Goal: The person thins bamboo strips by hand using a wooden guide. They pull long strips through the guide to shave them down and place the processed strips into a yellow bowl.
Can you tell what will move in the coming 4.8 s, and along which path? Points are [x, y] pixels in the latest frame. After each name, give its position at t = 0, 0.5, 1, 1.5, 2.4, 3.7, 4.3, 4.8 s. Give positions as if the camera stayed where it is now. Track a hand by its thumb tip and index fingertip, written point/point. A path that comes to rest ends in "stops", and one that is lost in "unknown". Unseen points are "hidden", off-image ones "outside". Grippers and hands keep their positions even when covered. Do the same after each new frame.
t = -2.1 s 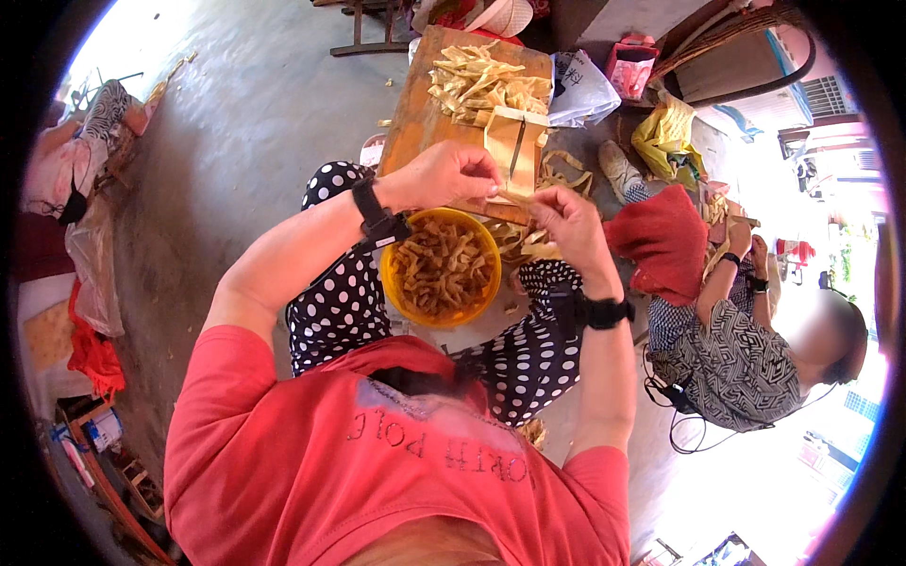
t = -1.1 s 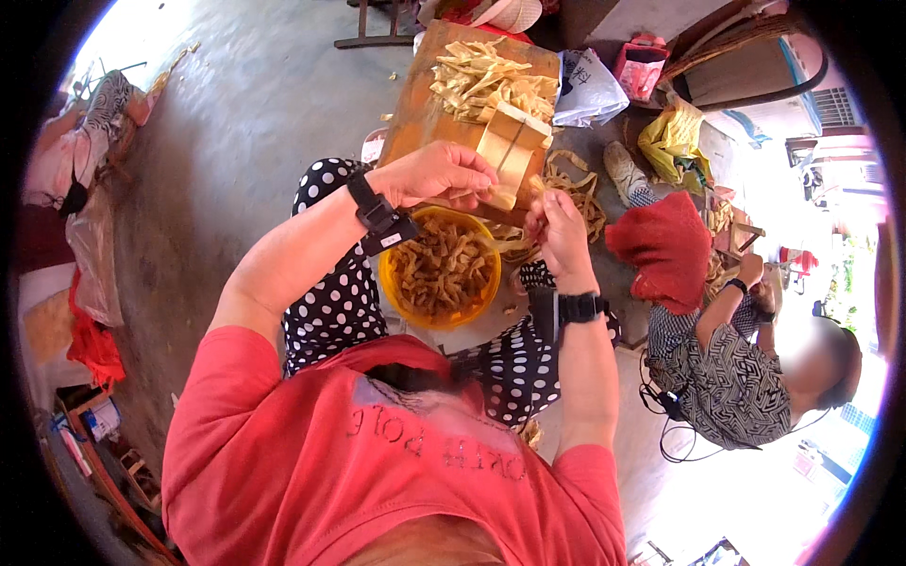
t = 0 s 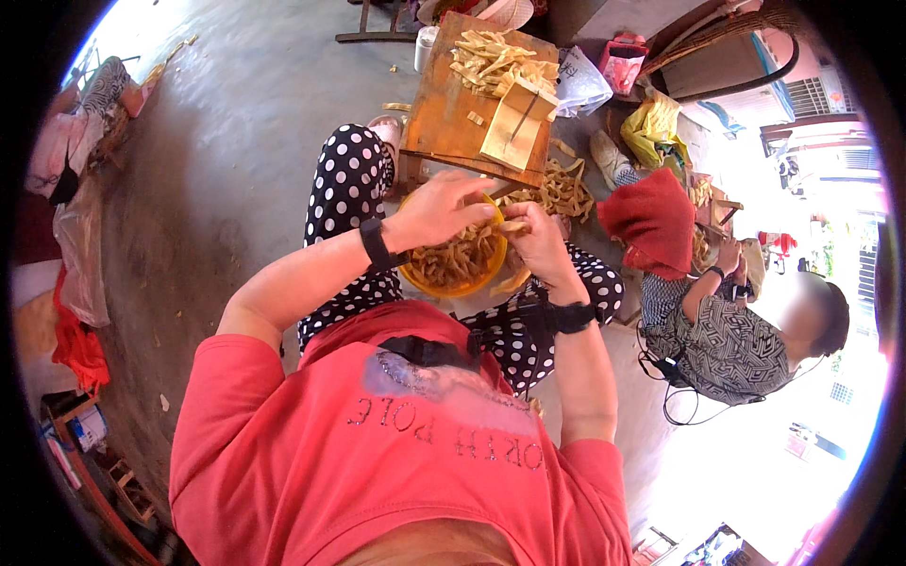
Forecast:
short pale bamboo strip: [503, 224] [499, 226] [494, 229] [501, 228] [515, 205] [505, 213] [507, 202] [510, 178]
left hand: [495, 221]/[495, 209] [508, 234]/[508, 221] [486, 235]/[496, 211] [496, 228]/[500, 247] [501, 232]/[521, 221] [483, 203]/[489, 203] [510, 215]/[522, 204] [508, 165]/[508, 170]
right hand: [512, 234]/[515, 219] [512, 238]/[500, 208] [521, 238]/[520, 250] [517, 236]/[502, 246] [541, 223]/[529, 211] [538, 228]/[535, 224] [527, 213]/[525, 220] [533, 189]/[532, 196]

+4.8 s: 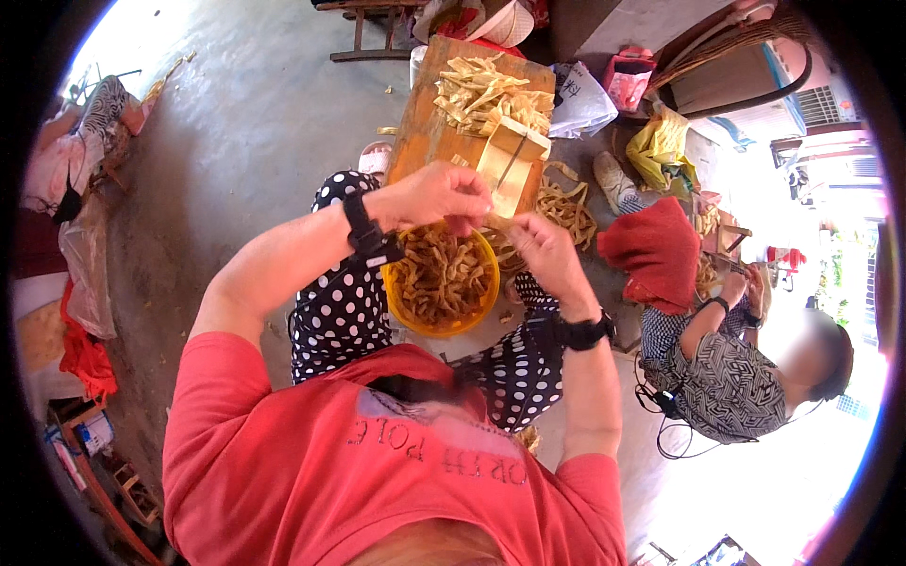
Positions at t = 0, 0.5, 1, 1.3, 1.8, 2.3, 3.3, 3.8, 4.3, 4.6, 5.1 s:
short pale bamboo strip: [500, 222] [516, 165] [502, 211] [505, 219] [534, 230] [613, 137] [550, 148] stops
long pale bamboo strip: hidden hidden hidden hidden hidden hidden hidden [512, 244] [560, 223] [618, 230] [482, 306]
left hand: [495, 213]/[496, 217] [505, 157]/[503, 161] [503, 198]/[513, 213] [484, 214]/[489, 212] [461, 239]/[466, 242] [449, 288]/[456, 279] [413, 310]/[423, 310] [419, 314]/[427, 312] [428, 311]/[440, 304] [444, 294]/[469, 271] [519, 322]/[534, 307]
right hand: [523, 237]/[522, 242] [544, 186]/[543, 188] [525, 223]/[517, 226] [520, 233]/[508, 231] [547, 247]/[533, 249] [624, 154]/[618, 146] [518, 254]/[516, 251] [516, 269]/[518, 263] [578, 250]/[574, 254] [692, 249]/[682, 263] [501, 366]/[509, 334]

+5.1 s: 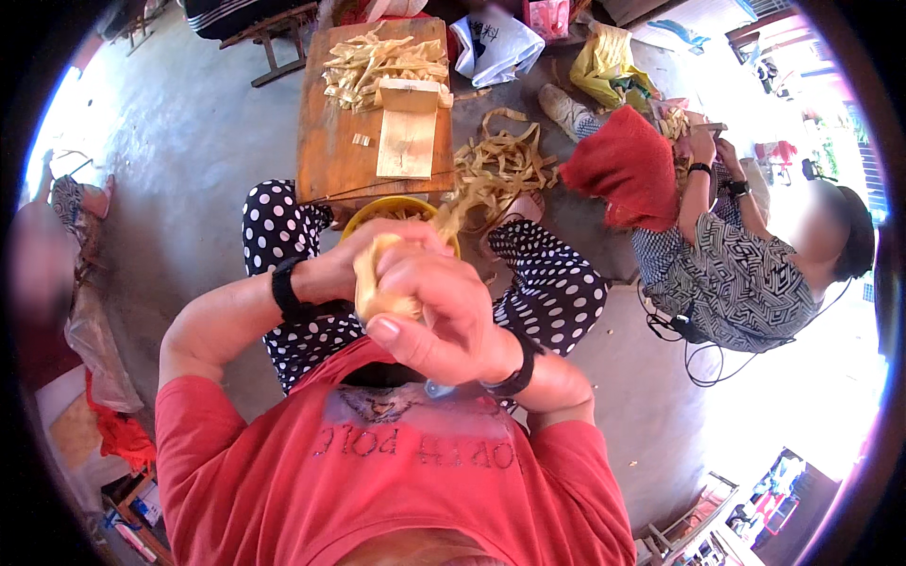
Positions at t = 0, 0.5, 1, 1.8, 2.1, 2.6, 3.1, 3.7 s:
long pale bamboo strip: [379, 276] [288, 250] [302, 270] [431, 250] [407, 244] [380, 260] [373, 274] [391, 277]
left hand: [442, 283]/[457, 262] [30, 331]/[62, 377] unknown
right hand: [399, 333]/[396, 297] [412, 263]/[414, 253] [608, 193]/[573, 200] [443, 254]/[433, 249] [455, 233]/[444, 230] [422, 252]/[422, 218] [396, 284]/[402, 286] [405, 252]/[410, 253]

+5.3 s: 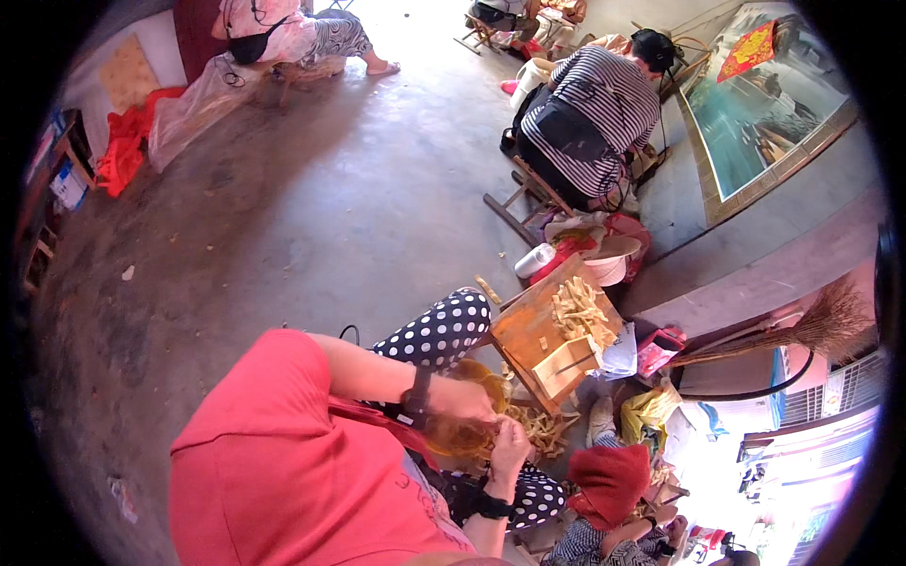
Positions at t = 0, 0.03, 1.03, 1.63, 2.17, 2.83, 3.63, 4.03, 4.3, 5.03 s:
long pale bamboo strip: [495, 422] [496, 421] [523, 395] [529, 380] [527, 389] [546, 388] [543, 429] [531, 403] stops
left hand: [500, 437]/[493, 435] [497, 436]/[493, 435] [517, 379]/[525, 377] [530, 367]/[524, 376] [524, 396]/[546, 384] [546, 382]/[545, 383] [558, 356]/[554, 361] [522, 392]/[522, 398] [529, 399]/[525, 404] [528, 411]/[526, 426]
right hand: [510, 427]/[505, 428] [509, 424]/[504, 425] [530, 422]/[526, 423] [532, 411]/[535, 411] [531, 409]/[532, 410] [556, 412]/[549, 415] [575, 419]/[569, 423] [549, 424]/[542, 425] [532, 418]/[529, 417] [533, 423]/[521, 429]

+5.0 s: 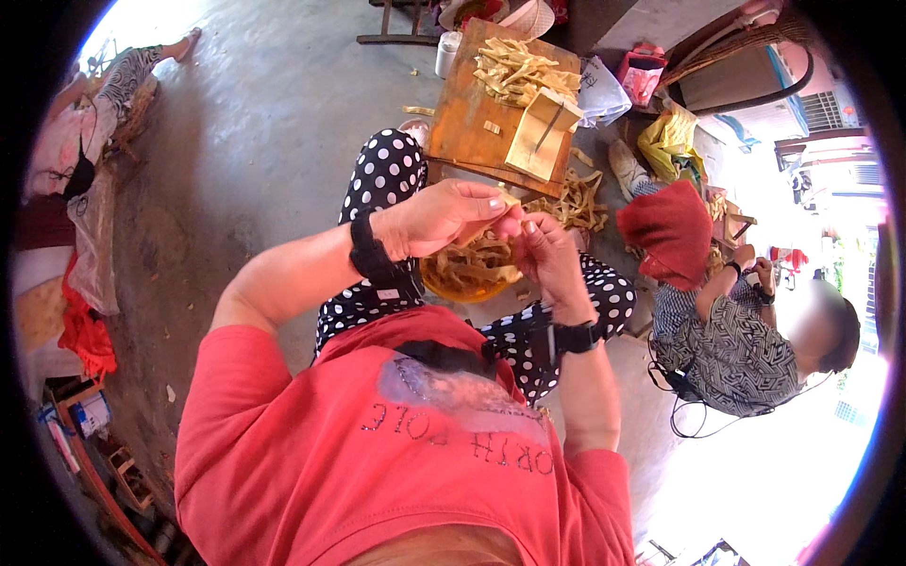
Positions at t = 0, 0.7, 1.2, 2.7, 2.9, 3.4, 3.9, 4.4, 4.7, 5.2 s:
long pale bamboo strip: [510, 205] [525, 223] [524, 245] [508, 205] [508, 208] [519, 221] [513, 209] [544, 134] [543, 136] [525, 236]
left hand: [514, 224]/[525, 240] [535, 269]/[554, 231] [537, 247]/[522, 266] [496, 211]/[507, 206] [500, 225]/[506, 221] [517, 226]/[524, 217] [510, 206]/[511, 208] [535, 126]/[533, 128] [535, 129]/[533, 132] [507, 189]/[516, 191]
right hand: [533, 230]/[526, 243] [548, 230]/[535, 215] [548, 232]/[555, 236] [537, 225]/[538, 222] [537, 224]/[538, 222] [528, 229]/[527, 236] [531, 222]/[527, 233] [570, 154]/[565, 154] [570, 154]/[567, 154] [568, 206]/[562, 209]

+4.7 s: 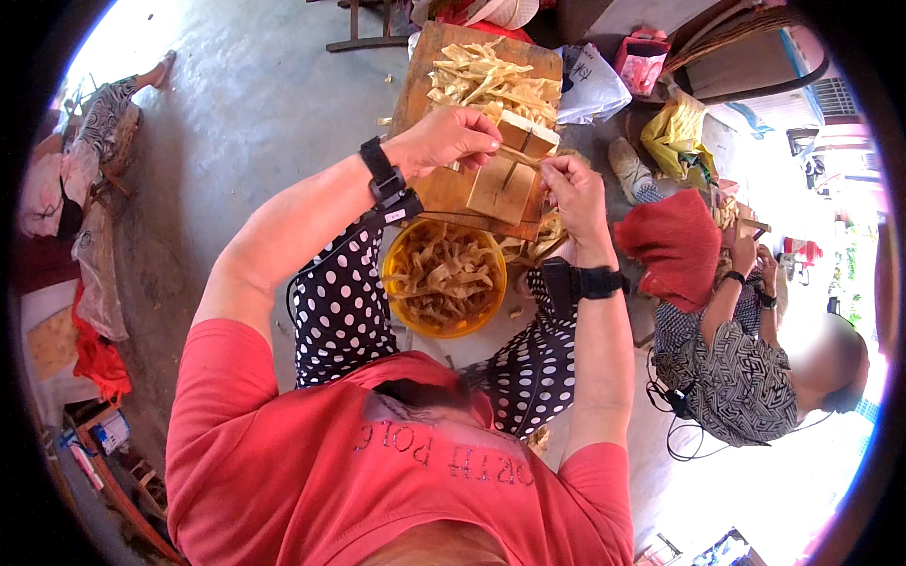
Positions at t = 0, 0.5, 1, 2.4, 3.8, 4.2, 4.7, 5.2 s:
long pale bamboo strip: [521, 157] [498, 283] [472, 282] [498, 292] [494, 275] [489, 277] [491, 266] [492, 274]
left hand: [509, 152]/[507, 154] [476, 231]/[488, 229] [455, 279]/[463, 267] [488, 315]/[522, 308] [488, 302]/[498, 296] [471, 282]/[470, 274] [483, 279]/[510, 258] [493, 284]/[510, 261]
right hand: [554, 177]/[551, 175] [547, 248]/[541, 250] [507, 307]/[510, 307] [506, 279]/[487, 314] [509, 284]/[508, 268] [524, 281]/[508, 294] [520, 292]/[525, 288] [514, 289]/[517, 285]

